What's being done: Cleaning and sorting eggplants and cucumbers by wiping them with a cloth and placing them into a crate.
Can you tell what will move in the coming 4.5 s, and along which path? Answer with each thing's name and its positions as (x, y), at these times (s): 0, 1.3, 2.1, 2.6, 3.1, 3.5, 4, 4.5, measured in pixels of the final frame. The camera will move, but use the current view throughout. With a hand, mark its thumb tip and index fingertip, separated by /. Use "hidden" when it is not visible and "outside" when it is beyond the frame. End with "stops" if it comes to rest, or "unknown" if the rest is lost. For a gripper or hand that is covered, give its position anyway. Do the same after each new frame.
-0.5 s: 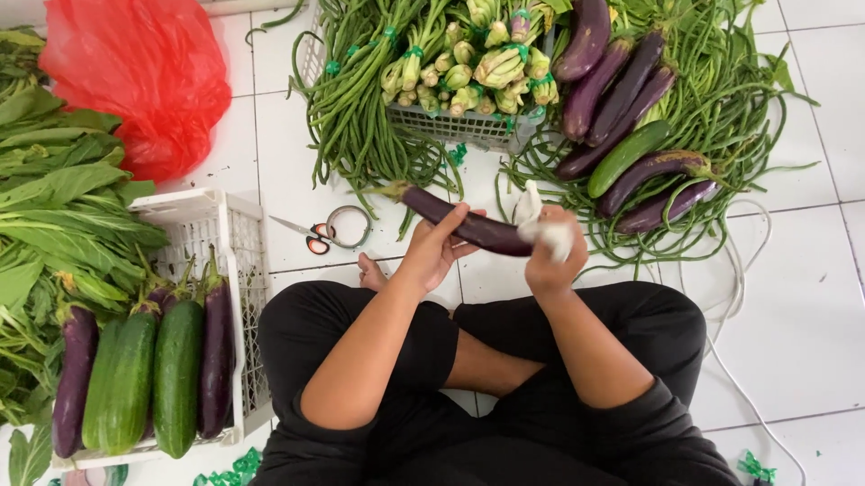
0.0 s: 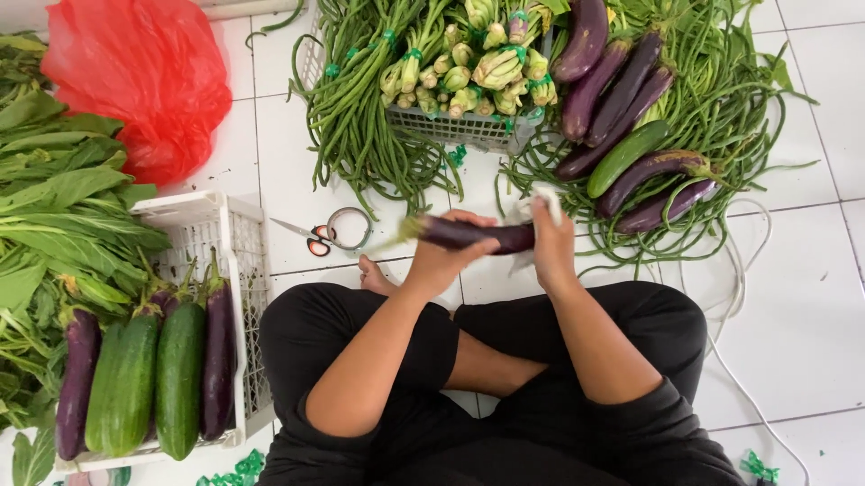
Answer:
long purple eggplant: (473, 236) (460, 226) (459, 232) (482, 267) (489, 266) (398, 207) (451, 228) (456, 222)
white wiping cloth: (538, 216) (547, 204) (481, 289) (488, 197) (496, 195) (434, 244) (465, 310) (485, 296)
left hand: (496, 245)/(482, 227) (452, 205)/(450, 188) (446, 215)/(460, 198) (479, 242)/(481, 210) (489, 246)/(486, 221) (397, 201)/(382, 184) (453, 239)/(444, 207) (484, 245)/(459, 195)
right hand: (535, 196)/(530, 213) (550, 212)/(548, 189) (481, 249)/(475, 244) (490, 229)/(480, 211) (501, 219)/(500, 187) (447, 274)/(435, 248) (485, 245)/(460, 247) (495, 224)/(477, 246)

